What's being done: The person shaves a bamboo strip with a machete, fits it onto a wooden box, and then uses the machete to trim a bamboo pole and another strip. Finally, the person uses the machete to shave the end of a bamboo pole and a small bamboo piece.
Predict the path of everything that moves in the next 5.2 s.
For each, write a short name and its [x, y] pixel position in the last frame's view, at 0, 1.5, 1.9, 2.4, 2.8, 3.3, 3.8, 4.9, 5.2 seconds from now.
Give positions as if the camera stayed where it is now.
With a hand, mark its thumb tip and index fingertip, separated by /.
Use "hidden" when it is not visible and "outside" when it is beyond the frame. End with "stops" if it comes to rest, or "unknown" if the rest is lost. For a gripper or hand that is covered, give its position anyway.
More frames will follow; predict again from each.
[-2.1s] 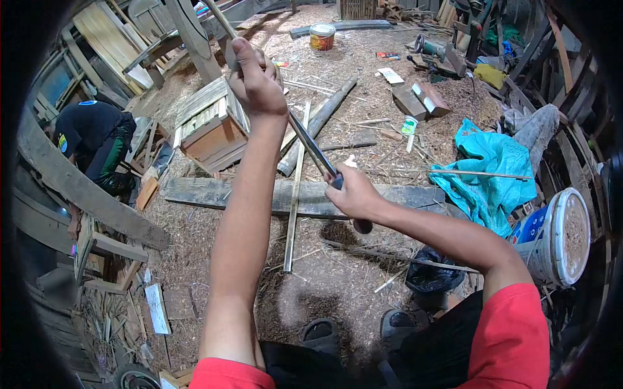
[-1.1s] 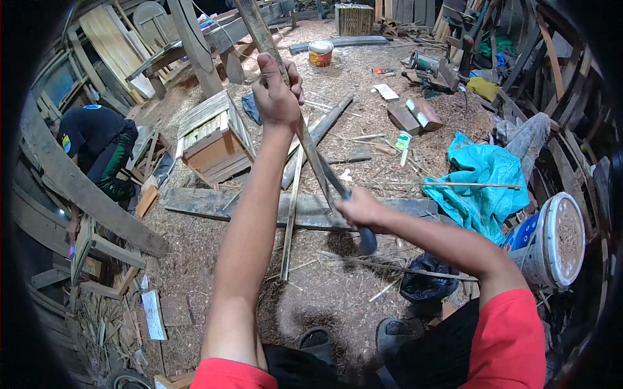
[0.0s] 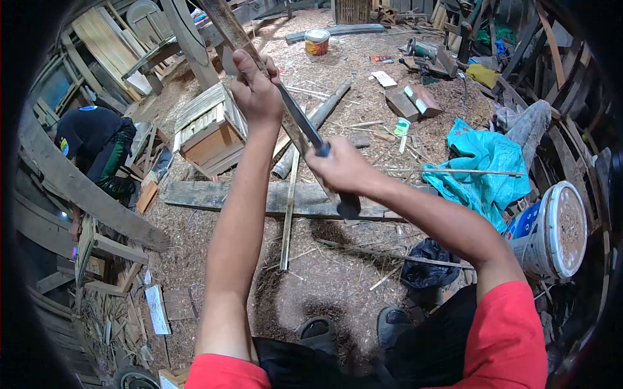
machete: [313, 138] [322, 149] [342, 205] [324, 176] [313, 159] [319, 159] [327, 167] [334, 174] [349, 215]
dark-backed bamboo strip: [273, 92] [278, 88] [283, 115] [276, 94] [262, 99] [271, 100] [285, 103] [298, 104] [288, 108]
left hand: [236, 53]/[271, 65] [244, 47]/[272, 57] [239, 53]/[265, 64] [248, 49]/[268, 62] [229, 57]/[251, 67] [237, 55]/[258, 66] [255, 47]/[273, 60] [294, 87]/[307, 103] [283, 88]/[298, 103]
right hand: [311, 159]/[318, 171] [320, 174]/[327, 185] [344, 219]/[350, 222] [325, 198]/[327, 199] [317, 188]/[319, 188] [321, 189]/[322, 194] [327, 193]/[332, 198] [329, 192]/[335, 202] [345, 227]/[353, 228]

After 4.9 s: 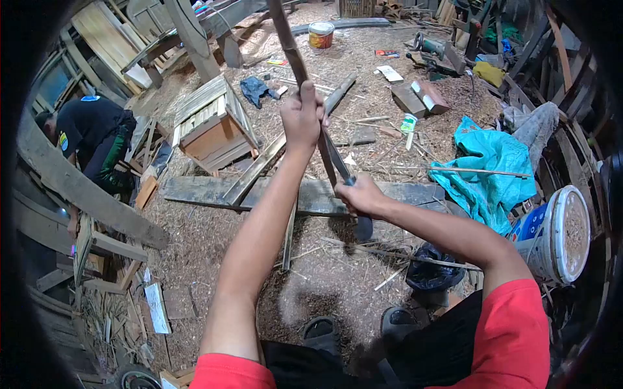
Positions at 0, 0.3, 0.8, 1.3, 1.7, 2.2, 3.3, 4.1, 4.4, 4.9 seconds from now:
machete: [343, 172] [355, 213] [351, 201] [346, 180] [343, 156] [344, 173] [371, 238] [388, 160] [331, 167] [325, 171]
dark-backed bamboo strip: [308, 97] [296, 101] [302, 88] [311, 102] [309, 102] [301, 108] [313, 138] [359, 138] stops
pale thin bamboo strip: [291, 219] [291, 219] [291, 219] [291, 219] [291, 219] [291, 219] [291, 219] [291, 219] [294, 174] [293, 176]
split half bamboo pole: [261, 163] [261, 163] [261, 163] [261, 163] [261, 163] [261, 163] [261, 163] [261, 163] [261, 163] [264, 134]
left hand: [305, 78]/[317, 97] [291, 80]/[307, 96] [288, 78]/[316, 88] [303, 78]/[313, 88] [309, 79]/[309, 89] [295, 80]/[295, 89] [331, 155]/[326, 148] [320, 174]/[313, 172] [303, 179]/[296, 178] [259, 181]/[256, 175]
right hand: [337, 191]/[343, 201] [352, 226]/[359, 227] [347, 216]/[352, 220] [343, 200]/[348, 208] [340, 182]/[346, 194] [344, 196]/[351, 205] [374, 248]/[379, 249] [384, 181]/[390, 183] [336, 185]/[342, 185] [330, 185]/[340, 177]

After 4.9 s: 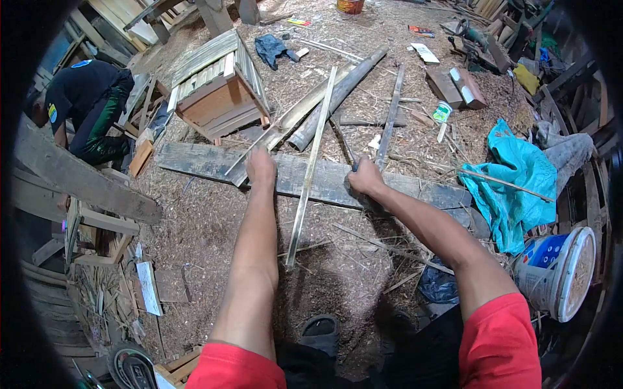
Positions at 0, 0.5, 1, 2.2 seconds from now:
machete: [349, 156] [361, 155] [401, 96] [385, 81]
split half bamboo pole: [290, 119] [309, 113] [355, 75] [386, 59]
left hand: [268, 158]/[265, 150] [281, 146]/[271, 149] [309, 125]/[299, 143] [380, 103]/[368, 103]
right hand: [353, 174]/[364, 164] [360, 166]/[369, 158] [382, 119]/[391, 130] [375, 118]/[382, 114]

